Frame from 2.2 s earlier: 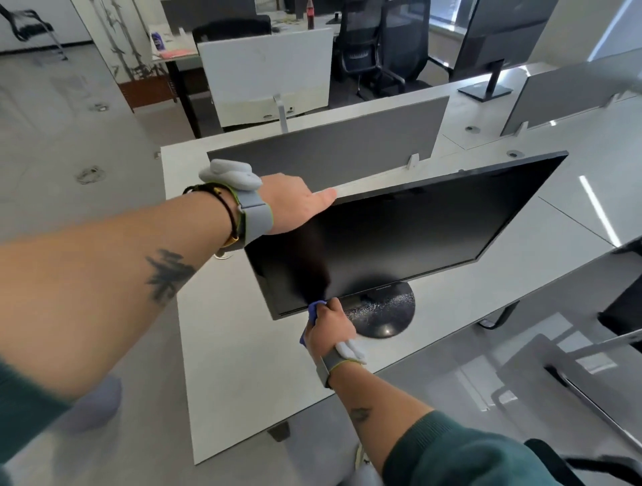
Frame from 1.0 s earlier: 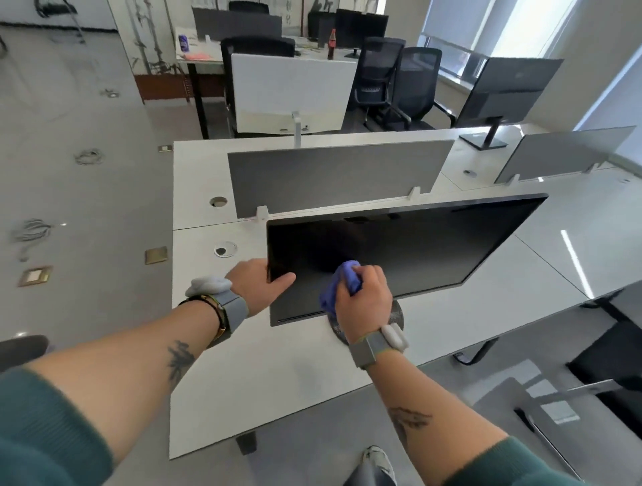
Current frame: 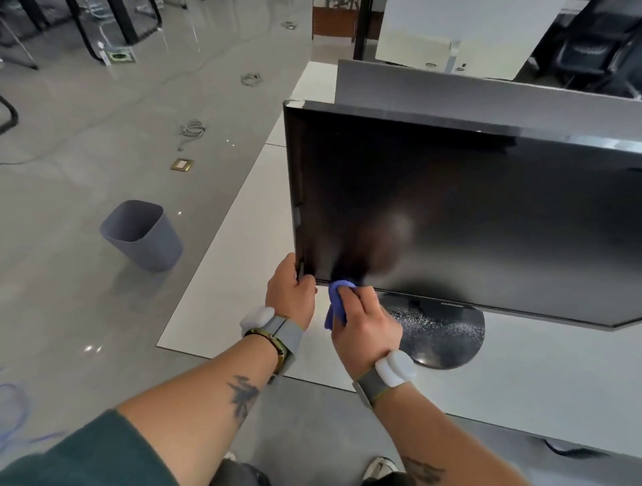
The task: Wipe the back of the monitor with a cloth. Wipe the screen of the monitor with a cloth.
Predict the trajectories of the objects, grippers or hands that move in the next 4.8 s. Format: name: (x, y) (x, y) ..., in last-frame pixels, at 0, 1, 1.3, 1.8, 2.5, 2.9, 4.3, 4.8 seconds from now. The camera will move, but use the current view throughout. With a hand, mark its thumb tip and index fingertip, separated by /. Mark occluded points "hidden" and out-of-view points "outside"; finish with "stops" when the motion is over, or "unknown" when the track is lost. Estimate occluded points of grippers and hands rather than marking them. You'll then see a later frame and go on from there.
blue cloth: (337, 300) (350, 314) (345, 314) (354, 331) (359, 281) (356, 298) (392, 252) (382, 290)
left hand: (306, 278)/(313, 263) (328, 309)/(331, 287) (326, 313)/(333, 314) (336, 317)/(341, 319) (319, 282)/(326, 266) (316, 280)/(344, 278) (338, 274)/(359, 275) (344, 282)/(365, 282)
right hand: (339, 304)/(339, 291) (357, 330)/(348, 307) (357, 337)/(354, 319) (369, 347)/(368, 343) (387, 285)/(376, 280) (372, 304)/(370, 293) (414, 282)/(426, 222) (371, 314)/(403, 264)

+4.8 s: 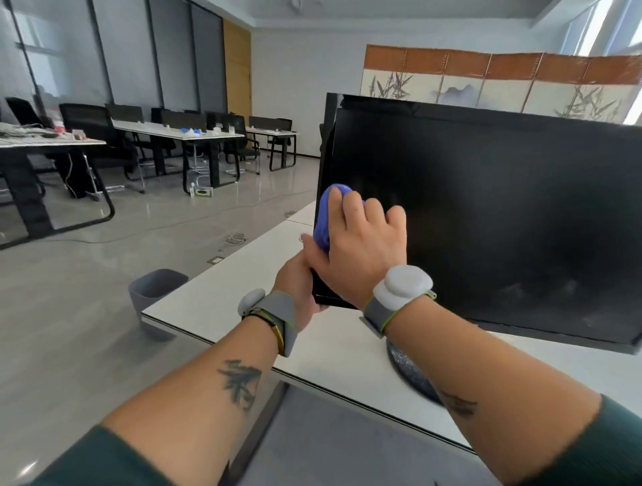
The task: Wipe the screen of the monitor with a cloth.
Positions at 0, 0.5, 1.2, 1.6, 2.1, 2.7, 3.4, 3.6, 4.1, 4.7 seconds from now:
blue cloth: (328, 211) (346, 143) (406, 151) (340, 197) (335, 228) (336, 251) (332, 276) (345, 302) (322, 307) (330, 304)
left hand: (311, 247)/(329, 253) (315, 238)/(331, 256) (318, 238)/(335, 255) (314, 237)/(332, 251) (322, 248)/(336, 262) (326, 237)/(345, 246) (325, 236)/(354, 246) (322, 243)/(347, 252) (321, 274)/(332, 275) (325, 276)/(334, 288)
right hand: (318, 228)/(345, 196) (362, 167)/(368, 127) (421, 157)/(434, 126) (344, 217)/(361, 189) (353, 242)/(349, 219) (357, 265)/(350, 251) (351, 290)/(344, 278) (360, 320)/(358, 308) (334, 331)/(334, 313) (338, 319)/(338, 309)

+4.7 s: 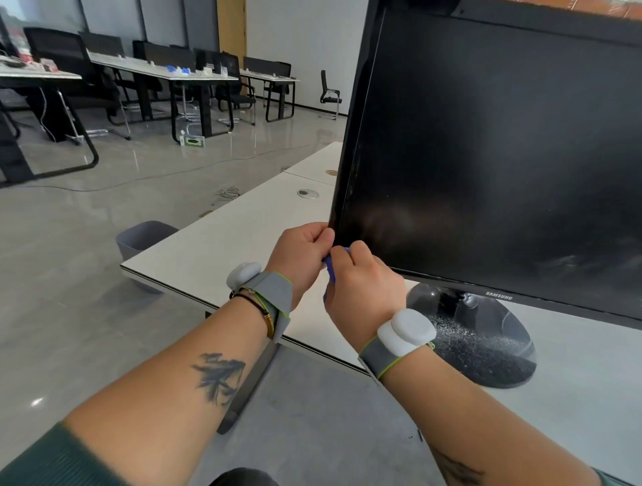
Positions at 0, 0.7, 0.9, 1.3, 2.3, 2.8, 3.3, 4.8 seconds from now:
blue cloth: (332, 264) (391, 276) (372, 272) (386, 268) (411, 277) (482, 297) (482, 297) (597, 336)
left hand: (328, 232)/(337, 246) (329, 232)/(346, 233) (351, 257)/(349, 231) (359, 263)/(348, 241) (359, 253)/(343, 240) (358, 251)/(345, 239) (414, 239)/(428, 248) (395, 241)/(408, 250)
right hand: (341, 280)/(342, 269) (399, 299)/(400, 285) (381, 297)/(382, 278) (395, 292)/(392, 272) (421, 302)/(421, 285) (492, 315)/(489, 308) (487, 321)/(489, 309) (595, 362)/(597, 349)

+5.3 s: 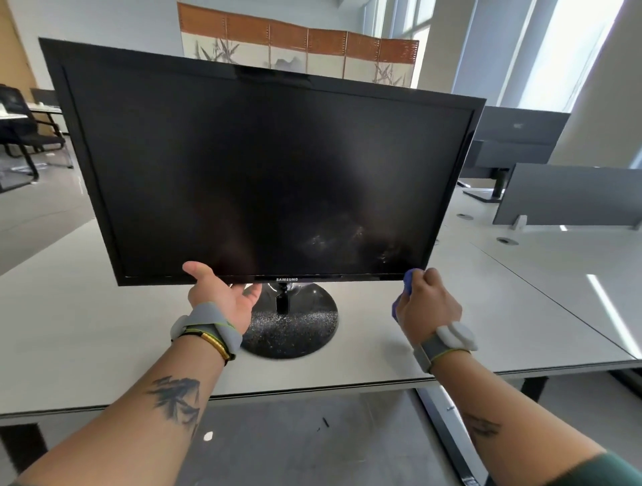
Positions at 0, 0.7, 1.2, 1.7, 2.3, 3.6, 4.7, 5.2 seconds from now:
blue cloth: (404, 290) (390, 243) (385, 298) (374, 297) (403, 320) (410, 301) (371, 290) (322, 301)
right hand: (412, 299)/(408, 293) (402, 229)/(403, 233) (396, 287)/(393, 291) (382, 304)/(380, 297) (415, 292)/(410, 306) (422, 282)/(431, 294) (389, 274)/(391, 280) (340, 279)/(334, 287)

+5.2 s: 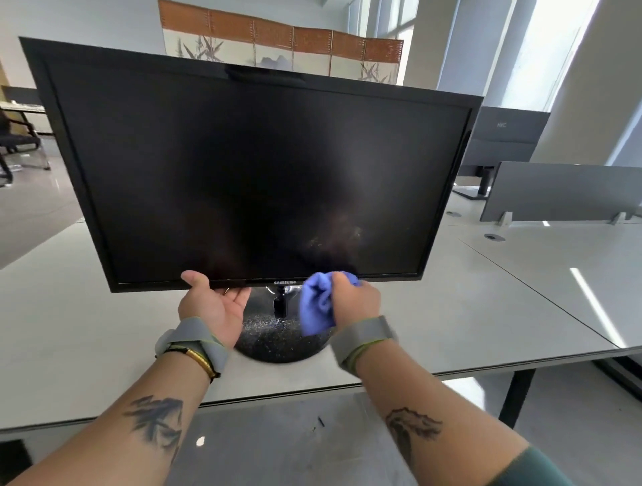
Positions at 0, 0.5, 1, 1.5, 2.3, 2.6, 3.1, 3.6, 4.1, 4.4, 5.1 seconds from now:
blue cloth: (320, 302) (340, 296) (308, 308) (349, 248) (324, 277) (313, 241) (329, 210) (302, 241) (141, 133) (63, 104) (123, 83)
left hand: (190, 267)/(221, 263) (191, 266)/(223, 263) (188, 267)/(220, 265) (202, 280)/(215, 289) (204, 285)/(218, 275) (213, 284)/(225, 273) (120, 264)/(93, 247) (140, 281)/(115, 256) (66, 123)/(82, 118) outside/(77, 36) (45, 19)/(87, 67)
right hand: (337, 279)/(332, 287) (357, 281)/(353, 286) (334, 274)/(339, 285) (367, 229)/(379, 220) (336, 278)/(334, 271) (314, 247)/(322, 229) (328, 213)/(335, 194) (311, 250)/(308, 227) (157, 153)/(151, 128) (82, 121)/(90, 88) (148, 92)/(133, 68)

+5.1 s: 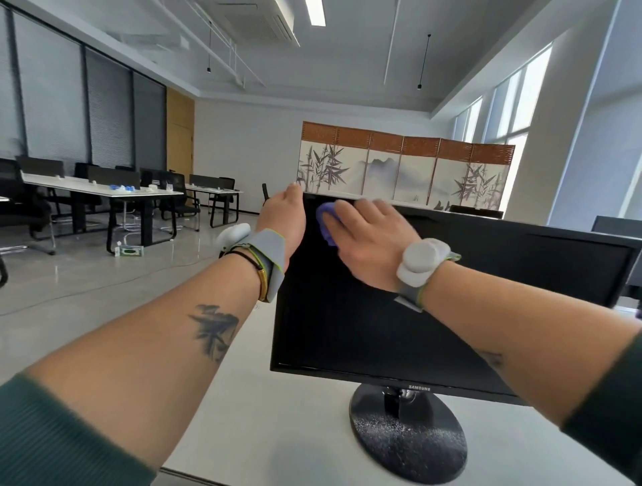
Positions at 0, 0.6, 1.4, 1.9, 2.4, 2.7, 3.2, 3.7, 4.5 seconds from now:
blue cloth: (327, 220) (312, 275) (306, 270) (315, 279) (344, 251) (360, 229) (355, 230) (408, 236) (336, 329)
left hand: (293, 183)/(299, 204) (291, 188)/(298, 202) (291, 211)/(299, 248) (293, 263)/(303, 290) (290, 277)/(296, 302) (291, 273)/(288, 301) (291, 278)/(280, 305) (293, 274)/(289, 301) (293, 275)/(287, 303)
right hand: (344, 228)/(335, 210) (330, 290)/(311, 264) (322, 281)/(311, 251) (327, 297)/(315, 269) (362, 271)/(350, 237) (379, 245)/(368, 223) (363, 245)/(363, 216) (411, 247)/(414, 220) (357, 344)/(333, 309)

